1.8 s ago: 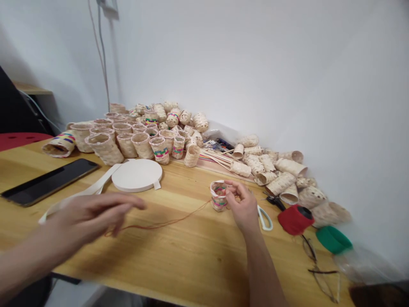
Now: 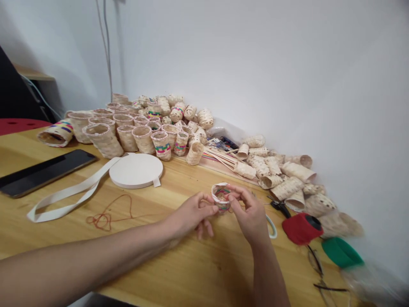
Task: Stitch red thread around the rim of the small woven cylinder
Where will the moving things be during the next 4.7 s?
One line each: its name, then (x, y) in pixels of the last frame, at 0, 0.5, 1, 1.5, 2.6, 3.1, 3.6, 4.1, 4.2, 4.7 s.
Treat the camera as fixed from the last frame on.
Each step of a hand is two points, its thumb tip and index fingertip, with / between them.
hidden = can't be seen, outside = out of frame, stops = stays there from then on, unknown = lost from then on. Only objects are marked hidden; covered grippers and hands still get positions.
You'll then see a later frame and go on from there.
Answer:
small woven cylinder with pink and green band: (221, 198) (222, 196) (221, 199) (223, 193) (189, 197) stops
white-handled scissors: (271, 226) (271, 226) (271, 226) (271, 226) (257, 214) (272, 215) (248, 243) (203, 242) (204, 241) (198, 237)
red thread length: (109, 217) (119, 213) (120, 213) (124, 213) hidden (91, 209) (91, 209) (100, 206) (99, 205) (102, 200)
left hand: (224, 207)/(215, 206) (216, 197)/(207, 205) (214, 194)/(204, 202) (213, 193)/(202, 200) unknown
right hand: (232, 196)/(227, 187) (230, 201)/(223, 199) (230, 209)/(219, 209) (228, 199)/(224, 201) (256, 219)/(261, 212) (270, 217)/(268, 209) (237, 248)/(224, 229) (181, 246)/(186, 247) (182, 243)/(186, 246) (175, 232)/(182, 243)

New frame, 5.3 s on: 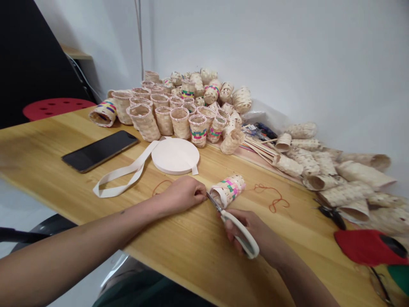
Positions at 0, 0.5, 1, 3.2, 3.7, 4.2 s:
white-handled scissors: (234, 224) (256, 254) (344, 293) (339, 276) stops
red thread length: (160, 187) (165, 207) hidden hidden hidden hidden
left hand: (202, 197)/(201, 205) (201, 190)/(200, 195) (246, 187)/(245, 190) (321, 129)/(316, 129) (294, 141)/(287, 134) (291, 188)/(311, 193)
right hand: (220, 221)/(228, 231) (256, 257)/(245, 240) (319, 246)/(309, 213) unknown

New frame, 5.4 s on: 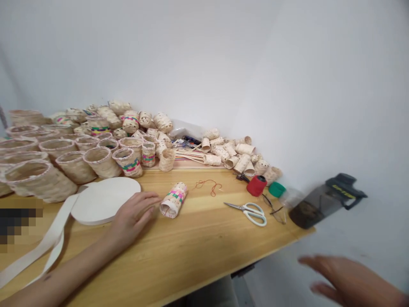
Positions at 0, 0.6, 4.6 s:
small woven cylinder with pink and green band: (174, 200) (174, 200) (195, 190)
red thread with needle: (209, 186) (209, 186) (224, 195)
left hand: (152, 207)/(162, 202) (148, 204)/(157, 198) (196, 201)/(195, 192)
right hand: (300, 263)/(288, 252) (221, 190)/(224, 189) (230, 175)/(227, 176)

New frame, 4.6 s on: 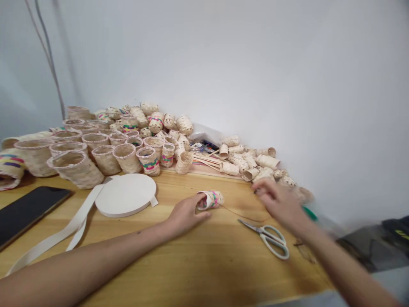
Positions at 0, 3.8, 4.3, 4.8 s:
small woven cylinder with pink and green band: (210, 200) (203, 192) stops
red thread with needle: (243, 215) (316, 246) (335, 243) (401, 260)
left hand: (209, 213)/(209, 202) (194, 207)/(190, 213) (186, 204)/(184, 207) (289, 230)/(275, 186)

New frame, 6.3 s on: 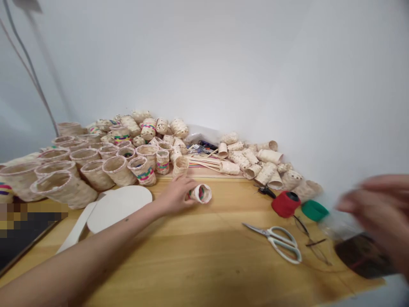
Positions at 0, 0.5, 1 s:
small woven cylinder with pink and green band: (200, 194) (174, 211) (169, 219)
red thread with needle: hidden (245, 227) (238, 221)
left hand: (197, 202)/(203, 190) (184, 222)/(183, 202) (171, 218)/(180, 211)

